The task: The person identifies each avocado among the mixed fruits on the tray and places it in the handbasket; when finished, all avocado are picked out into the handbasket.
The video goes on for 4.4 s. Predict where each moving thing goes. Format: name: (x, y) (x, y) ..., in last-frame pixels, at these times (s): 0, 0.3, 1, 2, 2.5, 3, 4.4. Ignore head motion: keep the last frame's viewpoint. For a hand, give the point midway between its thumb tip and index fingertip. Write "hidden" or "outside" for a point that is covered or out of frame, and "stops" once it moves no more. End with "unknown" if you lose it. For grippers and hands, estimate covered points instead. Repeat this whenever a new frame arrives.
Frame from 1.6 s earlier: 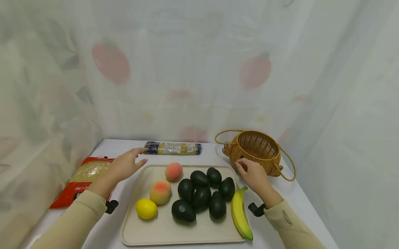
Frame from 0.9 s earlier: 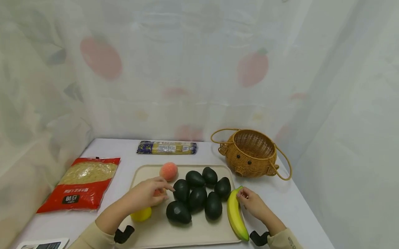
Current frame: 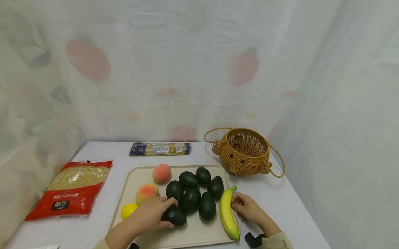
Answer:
dark green avocado: (174, 216) (174, 215) (176, 207) (221, 153) (238, 140) (246, 143) (240, 151)
left hand: (170, 220) (171, 220) (174, 210) (219, 154) (235, 139) (242, 143) (235, 144)

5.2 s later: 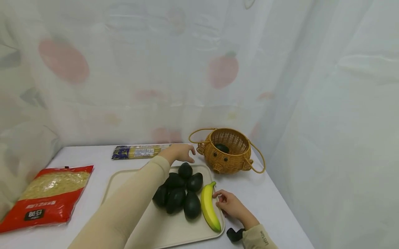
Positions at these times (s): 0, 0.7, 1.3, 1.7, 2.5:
dark green avocado: (185, 170) (188, 170) (191, 167) (194, 146) (220, 135)
left hand: (190, 159) (187, 171) (190, 167) (194, 146) (221, 137)

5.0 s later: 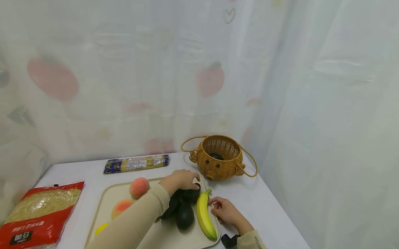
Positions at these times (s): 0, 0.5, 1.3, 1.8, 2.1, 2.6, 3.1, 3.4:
dark green avocado: (193, 192) (194, 191) (200, 168) (217, 148) (221, 140) (223, 144) (221, 148) (219, 158)
left hand: (194, 186) (195, 196) (201, 170) (219, 150) (224, 142) (225, 147) (221, 150) (217, 145)

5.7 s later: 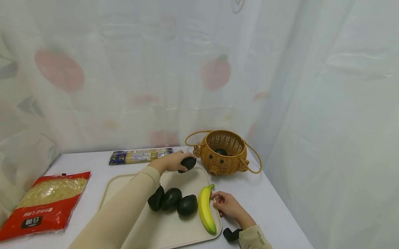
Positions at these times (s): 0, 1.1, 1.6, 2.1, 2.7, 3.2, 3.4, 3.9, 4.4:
dark green avocado: (188, 164) (220, 141) (230, 154) stops
dark green avocado: (187, 205) (187, 205) (187, 205) (187, 205) (187, 205) (187, 207) (188, 208) (194, 200) (215, 165)
left hand: (188, 165) (220, 140) (217, 147) (210, 152) (194, 189) (190, 207) (191, 211) (195, 206) (217, 169)

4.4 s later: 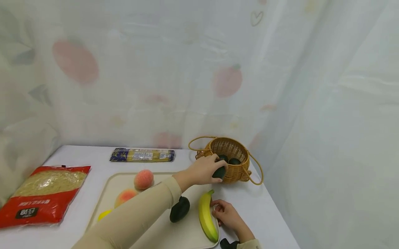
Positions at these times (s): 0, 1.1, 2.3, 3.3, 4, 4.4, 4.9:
dark green avocado: (218, 172) (231, 148) (214, 153) (214, 153) (214, 153) hidden hidden
dark green avocado: (180, 210) (180, 210) (180, 210) (181, 217) (205, 180) (219, 163) (225, 146)
left hand: (221, 176) (232, 152) (196, 199) (187, 221) (212, 181) (223, 165) (229, 148)

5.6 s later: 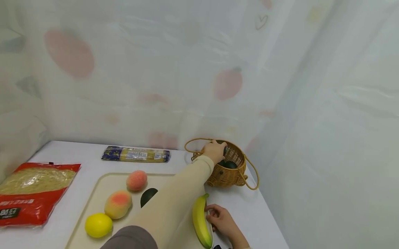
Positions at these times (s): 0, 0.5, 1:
dark green avocado: (223, 150) (218, 153) (216, 157)
left hand: (222, 152) (219, 153) (202, 146)

